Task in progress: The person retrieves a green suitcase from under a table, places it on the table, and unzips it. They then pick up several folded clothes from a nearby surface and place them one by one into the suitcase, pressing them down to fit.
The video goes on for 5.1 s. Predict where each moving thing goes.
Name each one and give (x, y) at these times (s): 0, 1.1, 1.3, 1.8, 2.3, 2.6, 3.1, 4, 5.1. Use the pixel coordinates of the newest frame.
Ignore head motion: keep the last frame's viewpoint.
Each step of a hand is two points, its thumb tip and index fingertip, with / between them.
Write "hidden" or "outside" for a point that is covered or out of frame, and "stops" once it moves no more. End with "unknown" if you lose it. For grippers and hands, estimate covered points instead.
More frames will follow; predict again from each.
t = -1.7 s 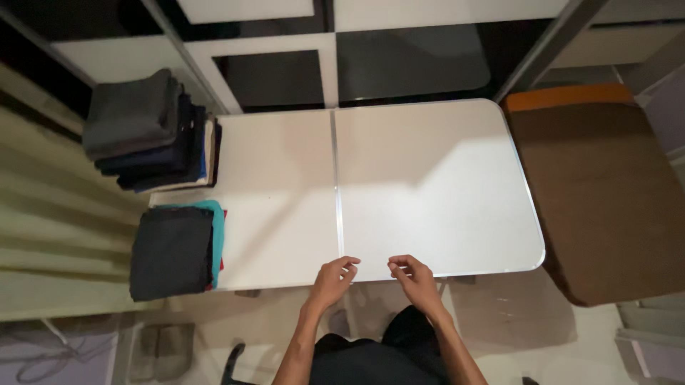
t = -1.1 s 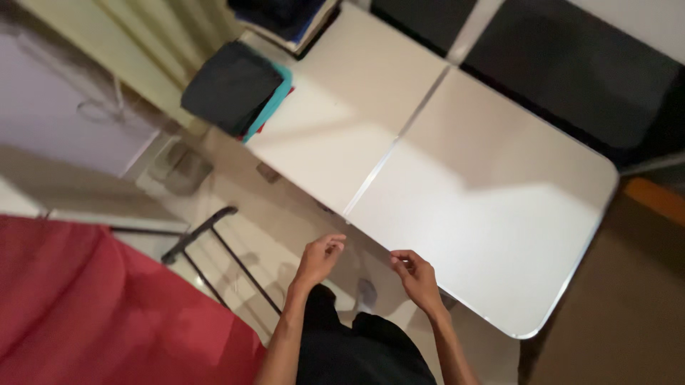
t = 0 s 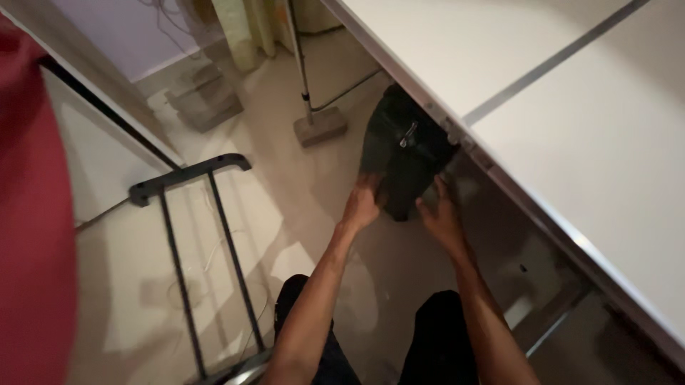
green hard-shell suitcase: (405, 152) (400, 141) (388, 152) (329, 194) (331, 192) (342, 229) (366, 305) (389, 334) hidden
left hand: (380, 195)/(380, 173) (346, 139)/(349, 123) (327, 158)/(329, 144) (297, 178)/(284, 159) (304, 230)/(295, 213) (321, 280)/(309, 261) (361, 341)/(347, 328) (383, 366)/(367, 355) unknown
right hand: (418, 200)/(436, 174) (389, 187)/(423, 156) (373, 203)/(412, 177) (336, 193)/(345, 171) (310, 209)/(332, 206) (332, 256)/(348, 236) (377, 379)/(367, 334) outside/(391, 384) unknown

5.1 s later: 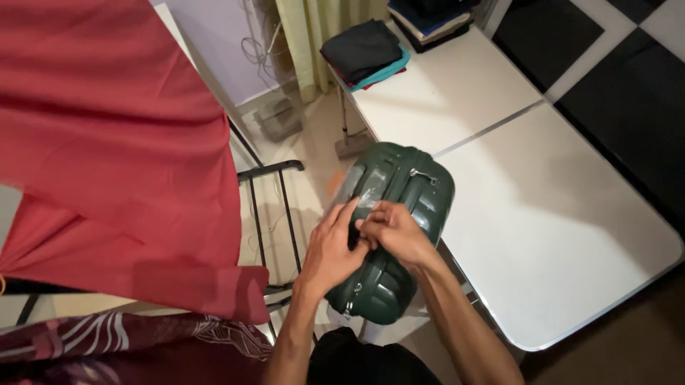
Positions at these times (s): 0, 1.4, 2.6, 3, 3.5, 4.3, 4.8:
green hard-shell suitcase: (390, 230) (401, 207) (555, 150) (625, 143) (672, 124) outside outside
left hand: (362, 236)/(356, 198) (408, 147)/(425, 132) outside outside outside outside outside
right hand: (359, 226)/(358, 220) (514, 217)/(478, 195) outside outside outside outside outside

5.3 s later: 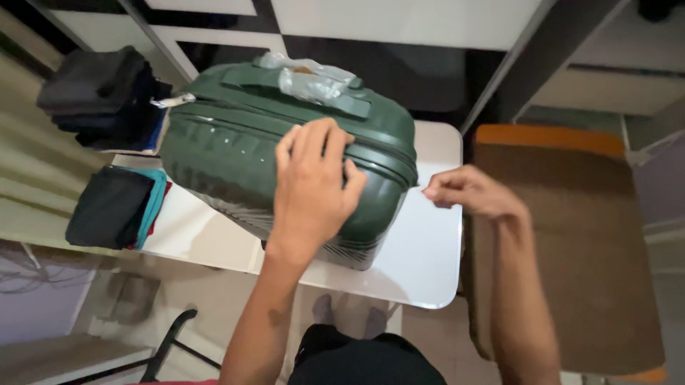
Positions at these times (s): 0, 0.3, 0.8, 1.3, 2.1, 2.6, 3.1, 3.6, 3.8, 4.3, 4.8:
green hard-shell suitcase: (291, 155) (286, 155) (304, 157) (219, 162) (188, 137) (232, 134) (276, 137) (343, 151) (345, 149) (353, 133) (348, 146)
left hand: (354, 166)/(347, 140) (350, 166)/(348, 137) (295, 168)/(278, 138) (128, 100)/(107, 77) (131, 86)/(150, 93) (198, 139)/(207, 142) (209, 154)/(222, 137) (206, 198)/(223, 169) (231, 209)/(219, 165) (242, 169)/(243, 140) (249, 137)/(246, 106)
right hand: (429, 194)/(435, 206) (393, 235)/(401, 245) (467, 161)/(462, 160) (198, 165)/(194, 153) (158, 118)/(161, 78) (165, 110)/(170, 72) (281, 155)/(321, 140) (424, 221)/(422, 208) (421, 211)/(417, 201) (414, 186)/(410, 183) (438, 165)/(431, 164)

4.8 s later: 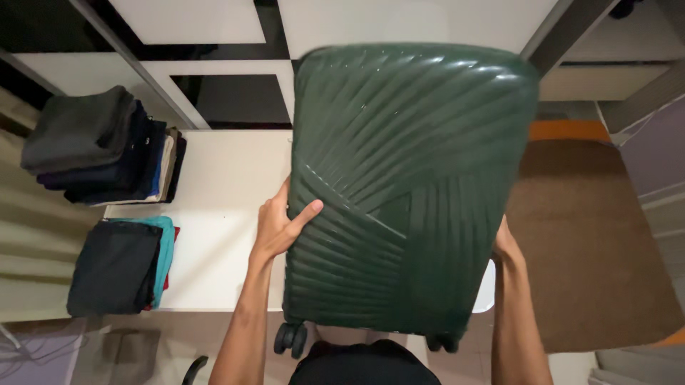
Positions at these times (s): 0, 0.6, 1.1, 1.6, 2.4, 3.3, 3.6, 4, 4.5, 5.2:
green hard-shell suitcase: (401, 192) (378, 214) (367, 220) (367, 226) (380, 214) (391, 204) (396, 212) (395, 211) (386, 220) (385, 210)
left hand: (320, 204)/(302, 169) (338, 205)/(314, 183) (399, 249)/(373, 209) (455, 327)/(453, 276) (438, 296)/(449, 259) (439, 319)/(441, 306) (415, 331)/(407, 328) (400, 328)/(402, 312) (365, 344)/(361, 335) (307, 288)/(309, 285)
right hand: (483, 197)/(469, 194) (452, 192)/(441, 196) (445, 226)/(433, 223) (444, 304)/(438, 292) (482, 286)/(477, 286) (413, 329)/(413, 320) (421, 335)/(418, 324) (414, 327)/(409, 316) (397, 311)/(376, 294) (391, 301)/(375, 284)

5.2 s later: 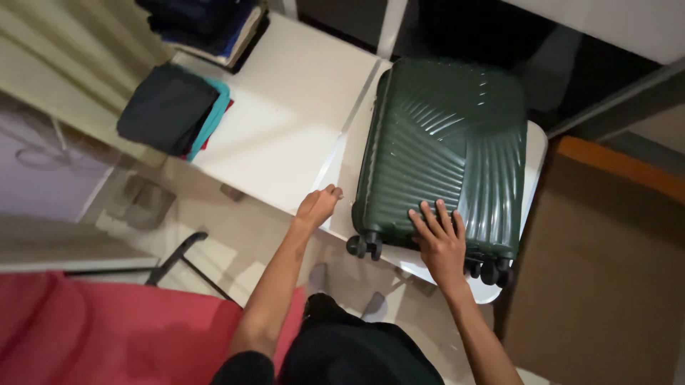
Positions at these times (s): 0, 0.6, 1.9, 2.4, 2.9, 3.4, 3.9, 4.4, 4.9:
green hard-shell suitcase: (444, 158) (446, 166) (443, 136) (372, 155) (348, 156) (362, 159) (380, 170) (386, 177) (386, 178)
left hand: (337, 197)/(339, 196) (369, 184)/(369, 169) (401, 195)/(394, 171) (295, 214)/(256, 150) (212, 187)/(200, 168) (263, 185)/(250, 165) (382, 200)/(371, 185) (393, 183)/(370, 168) (396, 183)/(376, 165)
right hand: (416, 234)/(412, 212) (487, 241)/(515, 239) (496, 209)/(484, 181) (271, 193)/(278, 192) (212, 221)/(209, 210) (320, 208)/(318, 203) (473, 244)/(475, 238) (516, 229)/(539, 223) (515, 231)/(518, 236)

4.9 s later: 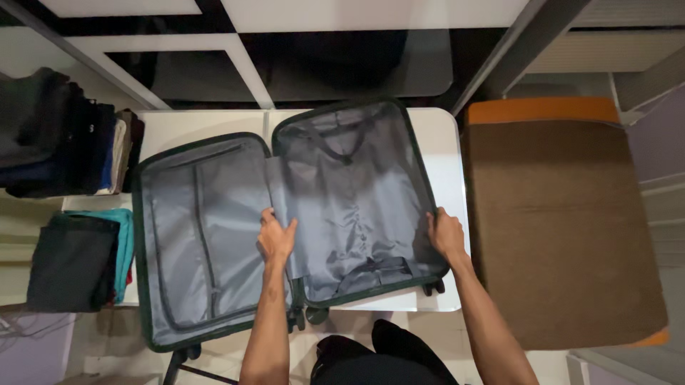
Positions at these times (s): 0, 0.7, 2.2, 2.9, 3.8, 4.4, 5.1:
green hard-shell suitcase: (284, 219) (311, 214) (316, 221) stops
left hand: (295, 220)/(270, 211) (318, 217)/(298, 198) (367, 288)/(366, 284) (384, 323)/(384, 313) (364, 327)/(366, 320) (368, 230)/(370, 218) (397, 183)/(389, 173)
right hand: (429, 214)/(437, 216) (455, 251)/(464, 264) (402, 288)/(408, 286) (399, 318)/(405, 313) (409, 331)/(409, 322) (403, 226)/(405, 221) (401, 186)/(399, 178)

